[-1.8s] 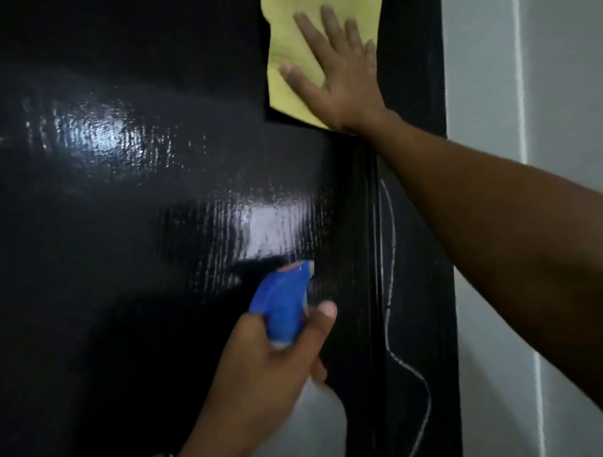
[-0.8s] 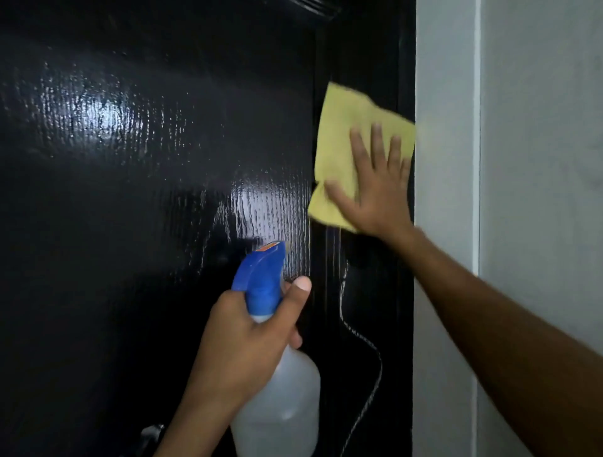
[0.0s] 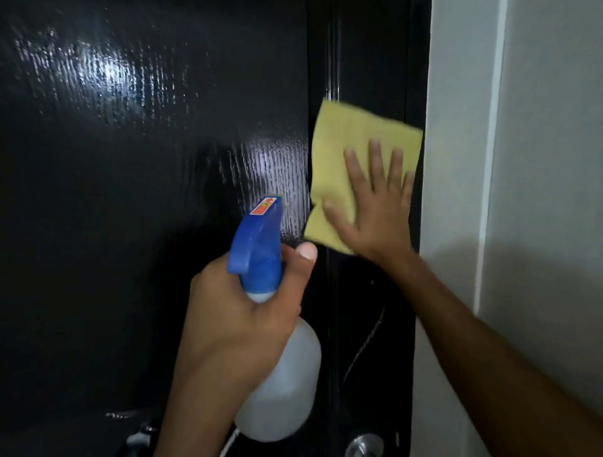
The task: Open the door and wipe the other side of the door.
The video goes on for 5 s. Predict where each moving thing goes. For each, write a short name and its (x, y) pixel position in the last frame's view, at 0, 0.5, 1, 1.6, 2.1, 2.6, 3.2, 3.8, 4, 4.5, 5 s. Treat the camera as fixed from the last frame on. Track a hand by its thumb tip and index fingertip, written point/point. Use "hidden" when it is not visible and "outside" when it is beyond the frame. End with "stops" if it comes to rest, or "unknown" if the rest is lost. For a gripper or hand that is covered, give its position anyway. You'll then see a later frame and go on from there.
yellow cleaning cloth: (363, 179) (360, 209) (327, 125) (178, 201) outside outside outside outside outside outside outside
spray bottle with blue nozzle: (270, 325) (230, 346) (133, 382) outside outside outside outside hidden hidden hidden outside
left hand: (318, 240)/(302, 248) (259, 263)/(251, 291) (172, 303)/(165, 316) outside outside outside outside unknown
right hand: (325, 202)/(350, 150) (327, 234)/(346, 192) (294, 140)/(309, 100) (146, 245)/(133, 203) outside outside outside outside outside outside outside

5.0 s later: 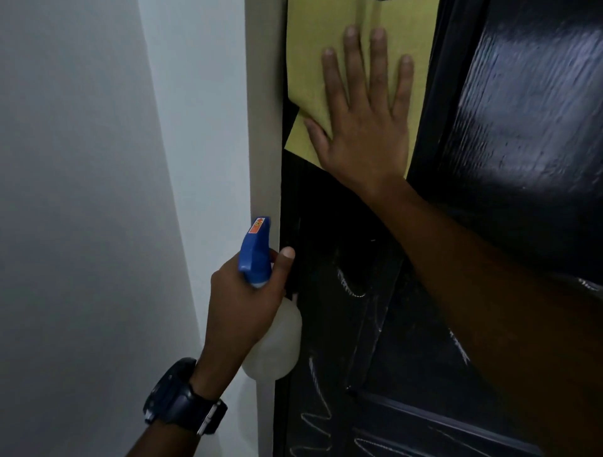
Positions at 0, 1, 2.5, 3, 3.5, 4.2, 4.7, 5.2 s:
yellow cleaning cloth: (360, 80) (352, 279) (327, 371) (336, 340) (333, 357) (370, 301) (390, 355) (405, 351)
spray bottle with blue nozzle: (267, 303) (268, 366) (256, 379) (256, 375) (257, 375) (256, 377) (260, 374) (297, 367)
left hand: (285, 252)/(277, 257) (281, 324)/(288, 335) (276, 366)/(273, 359) (280, 362)/(276, 357) (281, 365)/(274, 361) (281, 362)/(276, 354) (281, 364)/(276, 352) (325, 357)/(314, 350)
right hand: (310, 110)/(339, 46) (330, 287)/(341, 259) (300, 379)/(315, 351) (306, 347)/(333, 320) (303, 364)/(327, 336) (334, 308)/(375, 273) (360, 356)/(389, 332) (370, 351)/(415, 326)

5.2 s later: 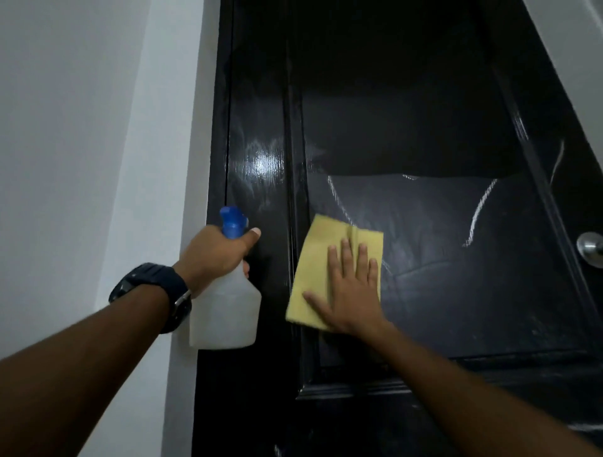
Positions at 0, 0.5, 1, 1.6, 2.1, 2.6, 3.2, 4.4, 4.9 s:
yellow cleaning cloth: (337, 273) (355, 252) (408, 260) (464, 303) (471, 233) (465, 225) (496, 232) (414, 300) (405, 291)
spray bottle with blue nozzle: (229, 281) (267, 250) (305, 241) (398, 214) (389, 207) (389, 212) (392, 222) (354, 215) (332, 223)
left hand: (257, 229)/(246, 254) (292, 206)/(282, 224) (332, 198)/(321, 213) (430, 173)/(418, 190) (421, 171)/(409, 186) (419, 172)/(405, 188) (424, 180)/(410, 198) (385, 175)/(376, 191) (368, 181)/(354, 195)
right hand: (307, 287)/(335, 245) (327, 272)/(341, 230) (381, 277)/(399, 234) (437, 324)/(453, 278) (442, 240)/(461, 207) (383, 199)/(396, 168) (471, 224)/(484, 197) (390, 301)/(383, 266) (366, 290)/(375, 254)

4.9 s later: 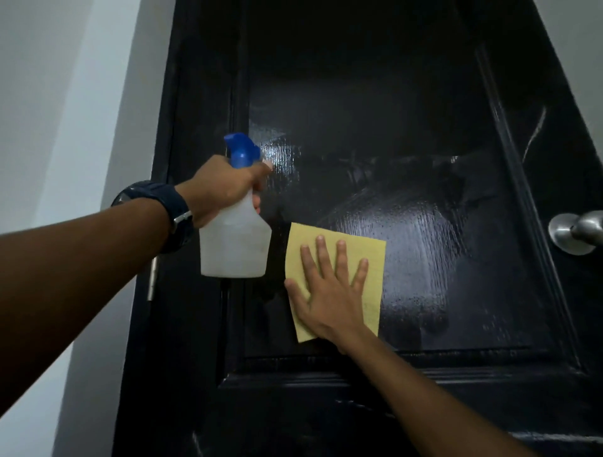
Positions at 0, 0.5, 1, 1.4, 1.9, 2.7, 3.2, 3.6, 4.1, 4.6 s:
yellow cleaning cloth: (334, 281) (311, 270) (374, 220) (454, 237) (463, 244) (511, 299) (496, 368) (384, 411) (298, 422) (279, 429)
spray bottle with blue nozzle: (236, 209) (213, 212) (226, 197) (293, 204) (317, 229) (367, 275) (312, 379) outside outside outside
left hand: (271, 163)/(263, 179) (244, 169)/(236, 183) (257, 149)/(249, 166) (321, 156)/(313, 174) (348, 182)/(339, 201) (392, 229)/(385, 248) (339, 309)/(332, 330) (298, 373)/(289, 404) (210, 434)/outside (164, 436)/outside
right hand: (290, 279)/(307, 242) (269, 271)/(271, 240) (354, 206)/(362, 179) (421, 222)/(445, 198) (434, 229)/(465, 202) (479, 302)/(499, 260) (454, 362)/(487, 326) (345, 421)/(350, 374) (271, 453)/(261, 410) outside/(246, 408)

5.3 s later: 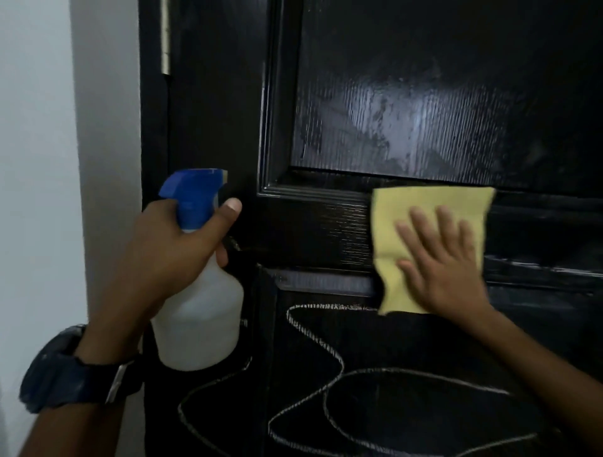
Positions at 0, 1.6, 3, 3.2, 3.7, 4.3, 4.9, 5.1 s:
yellow cleaning cloth: (431, 248) outside outside outside (507, 298) (390, 302) (285, 254) (256, 245)
spray bottle with blue nozzle: (197, 273) (491, 264) (561, 327) (540, 380) (453, 403) (248, 405) (163, 379) (163, 372)
left hand: (232, 194)/(223, 228) (561, 211)/(510, 226) outside/(582, 288) outside/(557, 350) (494, 356)/(465, 352) (285, 337)/(270, 361) (198, 308)/(184, 327) (196, 305)/(184, 329)
right hand: (401, 257)/(402, 218) outside outside outside (471, 308)/(485, 276) (368, 328)/(355, 294) (267, 277)/(250, 245) (234, 275)/(217, 241)

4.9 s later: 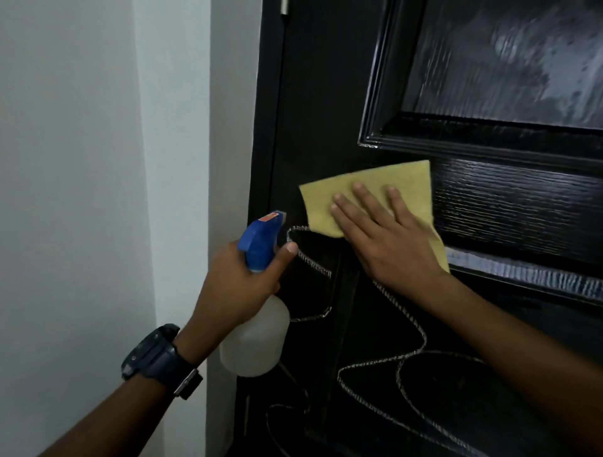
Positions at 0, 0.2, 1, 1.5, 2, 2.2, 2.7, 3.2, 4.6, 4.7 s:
yellow cleaning cloth: (379, 212) (350, 199) (312, 202) (306, 217) (321, 270) (321, 284) (309, 294) (303, 297) (279, 380) (275, 352)
spray bottle with blue nozzle: (257, 297) (258, 293) (237, 302) (244, 306) (246, 312) (246, 317) (260, 391) (219, 416) (199, 447) (196, 451)
left hand: (291, 244)/(277, 260) (289, 242)/(276, 262) (269, 243)/(249, 267) (274, 251)/(257, 270) (279, 259)/(263, 271) (279, 260)/(261, 276) (290, 337)/(273, 353) (251, 378)/(239, 386) (225, 404)/(218, 410) (223, 408)/(215, 416)
right hand: (356, 234)/(343, 198) (324, 226)/(313, 191) (299, 219)/(290, 192) (316, 238)/(307, 214) (288, 286)/(286, 281) (286, 299)/(282, 291) (292, 312)/(285, 302) (287, 310)/(284, 297) (258, 402)/(251, 370) (267, 361)/(263, 332)

